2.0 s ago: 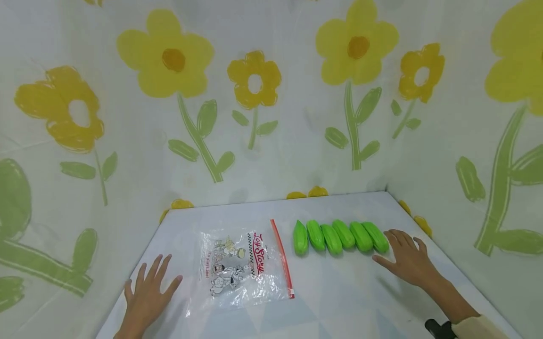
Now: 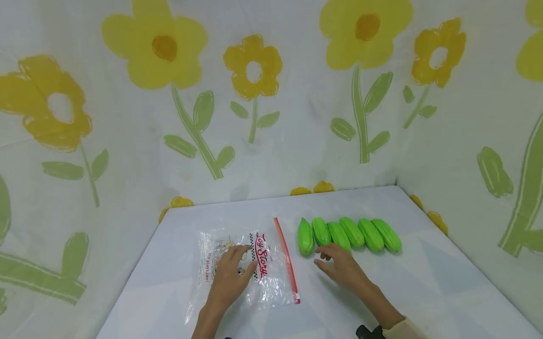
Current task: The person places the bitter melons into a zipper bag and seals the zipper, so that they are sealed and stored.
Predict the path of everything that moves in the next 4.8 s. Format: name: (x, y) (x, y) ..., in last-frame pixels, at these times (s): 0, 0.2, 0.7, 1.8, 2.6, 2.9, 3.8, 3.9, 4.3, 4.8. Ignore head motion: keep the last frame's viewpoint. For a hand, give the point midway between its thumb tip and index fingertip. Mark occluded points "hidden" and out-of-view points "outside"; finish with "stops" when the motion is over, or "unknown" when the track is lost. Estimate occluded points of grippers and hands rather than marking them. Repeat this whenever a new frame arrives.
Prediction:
left hand: (252, 256) (258, 255) (271, 255) (281, 257) (282, 259) (279, 258) (269, 246) stops
right hand: (314, 260) (308, 262) (295, 264) (283, 261) stops

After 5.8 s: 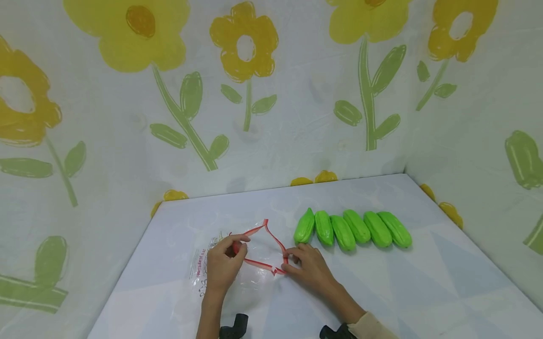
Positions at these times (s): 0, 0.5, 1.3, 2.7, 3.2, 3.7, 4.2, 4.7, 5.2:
green bitter melon: (395, 229) (395, 229) (395, 229) (394, 230) (396, 229) (383, 221) (359, 222) (338, 226) (318, 224)
left hand: (245, 244) (250, 244) (251, 243) (249, 240) (248, 239) (248, 239) (248, 239) (243, 235) (237, 232)
right hand: (282, 264) (282, 265) (337, 239) (396, 227) (401, 228) (388, 221) (365, 222) (343, 225) (325, 222)

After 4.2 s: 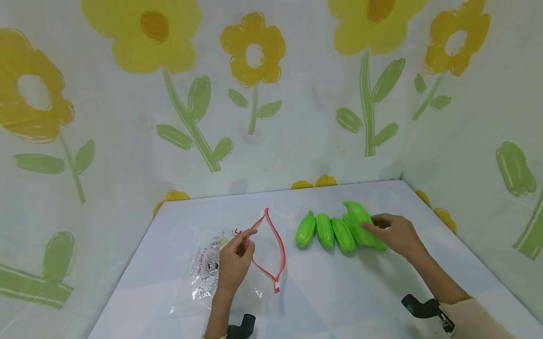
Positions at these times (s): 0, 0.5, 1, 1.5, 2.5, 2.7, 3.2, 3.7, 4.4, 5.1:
green bitter melon: (361, 223) (341, 227) (322, 224) (308, 224) (275, 234) (273, 235) (258, 259) stops
left hand: (253, 238) (249, 235) (243, 231) stops
right hand: (366, 223) (345, 226) (328, 223) (314, 222) (279, 231) (278, 233) (283, 233) (313, 225) (362, 221) (377, 227)

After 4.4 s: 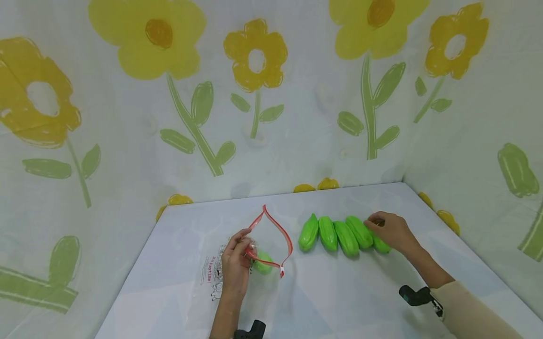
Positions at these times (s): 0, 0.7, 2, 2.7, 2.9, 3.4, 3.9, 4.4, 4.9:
green bitter melon: (380, 241) (378, 235) (372, 221) (338, 219) (327, 219) (302, 225) (284, 232) (276, 240) (272, 244)
right hand: (365, 223) (381, 230) (375, 220) (342, 217) (332, 217) (305, 223) (285, 232) (274, 239) (272, 239)

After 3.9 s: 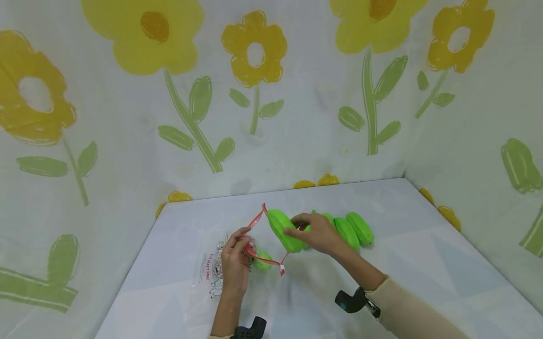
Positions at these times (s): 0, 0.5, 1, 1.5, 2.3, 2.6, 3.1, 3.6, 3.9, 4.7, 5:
green bitter melon: (284, 231) (276, 237) (272, 242) (273, 248) stops
green bitter melon: (360, 228) (360, 228) (360, 228) (360, 228) (360, 228) (360, 228) (360, 228) (360, 229) (364, 226) (340, 224) (325, 232)
right hand: (285, 230) (274, 236) (272, 237) (292, 230) (352, 219) (358, 220) (361, 222) (362, 225) (364, 224) (340, 220) (326, 228)

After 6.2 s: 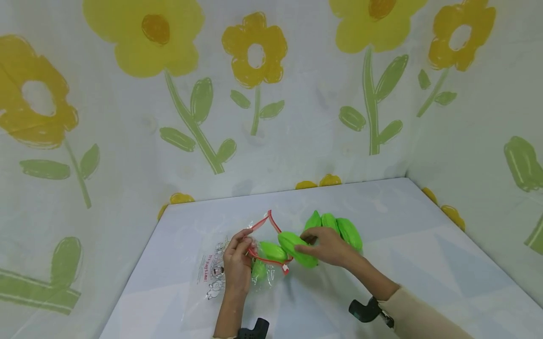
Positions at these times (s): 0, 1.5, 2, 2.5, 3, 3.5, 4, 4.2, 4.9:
green bitter melon: (271, 251) (271, 257) (269, 258) (265, 267) (260, 267) hidden hidden hidden hidden
green bitter melon: (297, 249) (284, 243) (280, 245) (273, 248) (264, 254) stops
right hand: (295, 247) (283, 241) (279, 242) (276, 247) (269, 257) (282, 247) (317, 228) (328, 225) (349, 226)

